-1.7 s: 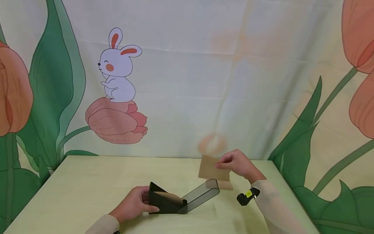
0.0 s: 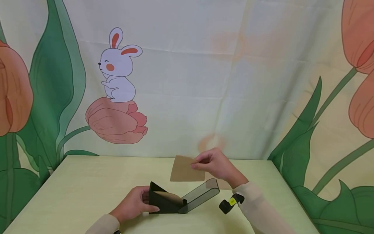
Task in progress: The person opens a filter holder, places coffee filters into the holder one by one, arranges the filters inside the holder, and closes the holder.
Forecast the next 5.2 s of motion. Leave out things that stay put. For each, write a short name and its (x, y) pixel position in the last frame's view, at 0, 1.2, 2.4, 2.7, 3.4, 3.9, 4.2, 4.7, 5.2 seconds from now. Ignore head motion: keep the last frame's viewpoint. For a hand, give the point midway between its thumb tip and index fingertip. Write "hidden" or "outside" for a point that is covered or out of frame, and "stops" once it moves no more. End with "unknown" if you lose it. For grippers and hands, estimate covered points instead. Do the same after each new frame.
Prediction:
brown paper coffee filter: (186, 170) (175, 182) (168, 188) (168, 189) (167, 193) stops
right hand: (187, 162) (176, 172) (169, 179) (169, 181) (169, 185) (169, 185) (170, 186) (166, 189) (165, 189)

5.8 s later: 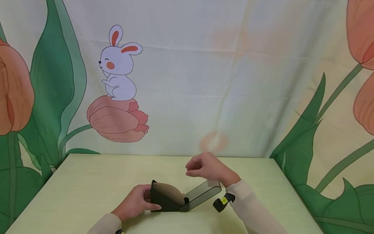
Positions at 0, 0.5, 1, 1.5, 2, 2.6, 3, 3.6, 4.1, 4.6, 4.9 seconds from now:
brown paper coffee filter: (219, 176) (219, 176) (218, 176) (218, 175) (218, 175) (217, 175) (217, 174) (216, 172) (213, 169) (206, 167) (201, 166)
right hand: (183, 166) (206, 160) (210, 165) (209, 168) (209, 167) (209, 166) (209, 166) (210, 163) (206, 160) (201, 160) (197, 159)

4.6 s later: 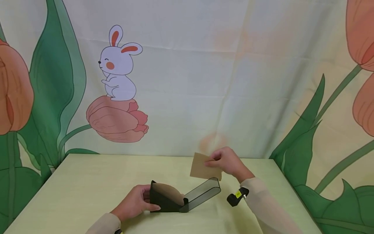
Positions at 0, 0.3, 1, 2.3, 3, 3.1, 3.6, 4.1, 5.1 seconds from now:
brown paper coffee filter: (205, 168) (200, 166) (186, 168) (179, 178) (175, 182) (174, 183) (171, 187) (168, 189) (167, 193)
right hand: (200, 160) (197, 159) (184, 160) (176, 169) (173, 173) (172, 174) (169, 179) (168, 182) (167, 184)

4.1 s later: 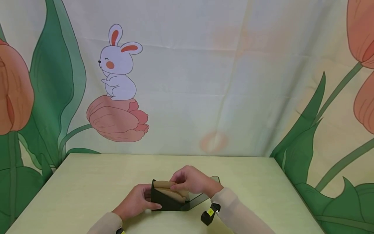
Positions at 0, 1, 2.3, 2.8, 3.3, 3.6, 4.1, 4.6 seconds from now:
right hand: (168, 181) (168, 183) (185, 170) (203, 177) (200, 176) (194, 174) (180, 172) (168, 173)

